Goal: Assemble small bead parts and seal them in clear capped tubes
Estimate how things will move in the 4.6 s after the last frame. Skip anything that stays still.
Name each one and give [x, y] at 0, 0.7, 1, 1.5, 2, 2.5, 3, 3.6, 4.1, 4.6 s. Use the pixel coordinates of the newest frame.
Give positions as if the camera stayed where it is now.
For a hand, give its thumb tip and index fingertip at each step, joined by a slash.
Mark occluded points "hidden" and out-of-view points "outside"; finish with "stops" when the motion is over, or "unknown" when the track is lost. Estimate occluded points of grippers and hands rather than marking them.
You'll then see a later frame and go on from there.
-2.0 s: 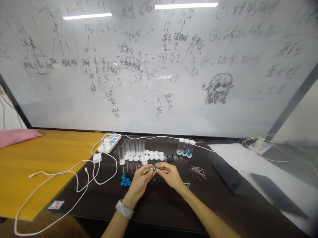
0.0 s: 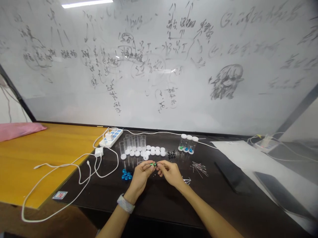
right hand: [158, 164]/[156, 166] [160, 162]/[159, 171] [159, 165]/[160, 175] [161, 167]/[159, 165] [162, 166]/[161, 168] [161, 168]/[160, 165] stops

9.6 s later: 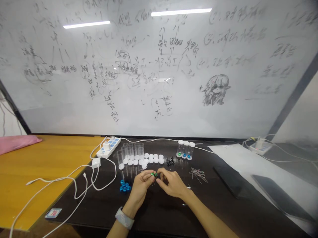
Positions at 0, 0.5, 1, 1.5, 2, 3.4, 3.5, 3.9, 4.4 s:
green bead part: [154, 175] [153, 174] [158, 180] [159, 178] [164, 174] [148, 179] [147, 180] [146, 179] [145, 177]
clear plastic tube: [120, 159] [120, 159] [120, 159] [120, 161] [140, 169] [153, 174] [154, 175] [154, 173] [150, 171]
left hand: [156, 177]/[154, 172] [155, 176]/[153, 171] [156, 179]/[156, 173] [122, 159]/[117, 155] [145, 170]/[144, 163] [157, 180]/[154, 171] [158, 181]/[156, 172] [157, 177]/[155, 170] [152, 173]/[150, 166]
right hand: [158, 179]/[158, 177] [156, 177]/[156, 180] [160, 171]/[159, 174] [160, 169]/[160, 169] [167, 161]/[166, 161] [161, 174]/[155, 174] [161, 176]/[154, 176] [168, 167]/[161, 168] [166, 173]/[165, 172]

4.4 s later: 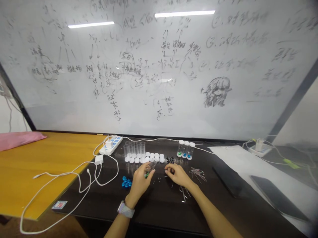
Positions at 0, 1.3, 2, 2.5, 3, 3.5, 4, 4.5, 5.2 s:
clear plastic tube: [151, 169] [156, 172] [157, 172] [155, 170] [149, 168] [146, 169] [154, 170] [156, 169] [156, 168]
white tube cap: [146, 164] [146, 164] [146, 164] [146, 164] [149, 164] [152, 165] [160, 164] [163, 163] [161, 158]
small metal hex key: [167, 177] [164, 166] [163, 165] hidden hidden hidden hidden hidden hidden
left hand: [153, 170]/[152, 164] [154, 180]/[156, 169] [156, 181]/[157, 169] [155, 179]/[154, 167] [152, 171]/[148, 163] [150, 170]/[147, 163] [152, 175]/[154, 166] [153, 175]/[155, 164] [157, 174]/[156, 160]
right hand: [167, 171]/[166, 171] [164, 166]/[165, 165] [165, 165]/[165, 164] [167, 162]/[165, 161] [160, 167]/[157, 162] [154, 167]/[153, 168] [160, 167]/[161, 163] [163, 166]/[161, 161] [160, 163]/[158, 155]

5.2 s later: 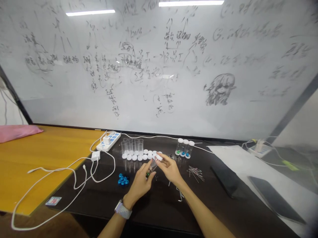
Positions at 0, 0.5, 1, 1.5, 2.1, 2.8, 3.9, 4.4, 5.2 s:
green bead part: [149, 173] [195, 158] stops
clear plastic tube: [153, 166] [196, 153] stops
white tube cap: [159, 157] [198, 145] stops
thin metal pin: hidden hidden hidden hidden hidden hidden hidden [187, 167] [156, 161]
left hand: [154, 172]/[154, 158] [147, 166]/[147, 162] [131, 167]/[134, 166] [130, 175]/[130, 176] [141, 176]/[143, 177] [146, 168]/[147, 166] [147, 168]/[148, 165] [148, 168]/[148, 166] [152, 170]/[152, 166]
right hand: [158, 161]/[156, 153] [196, 148]/[199, 144] [193, 149]/[195, 144] [170, 167]/[169, 169] [179, 166]/[177, 168] [190, 172]/[191, 175] [189, 168]/[188, 169] [189, 166]/[189, 168] [161, 159]/[158, 158]

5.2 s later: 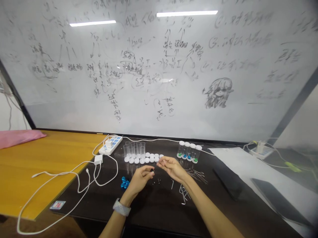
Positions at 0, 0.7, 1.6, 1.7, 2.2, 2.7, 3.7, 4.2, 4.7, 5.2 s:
small black fitting: [152, 170] [155, 172] [158, 175] [158, 174] [158, 174] [155, 172] stops
left hand: [155, 173]/[155, 169] [156, 175]/[158, 170] [159, 178]/[160, 173] [160, 179]/[161, 173] [160, 179]/[160, 173] [157, 173]/[156, 169] [159, 177]/[157, 171] stops
right hand: [163, 162]/[160, 161] [161, 162]/[158, 165] [159, 165]/[157, 169] [159, 165]/[157, 168] [158, 166]/[156, 166] [164, 178]/[162, 180] [156, 170]/[156, 172] stops

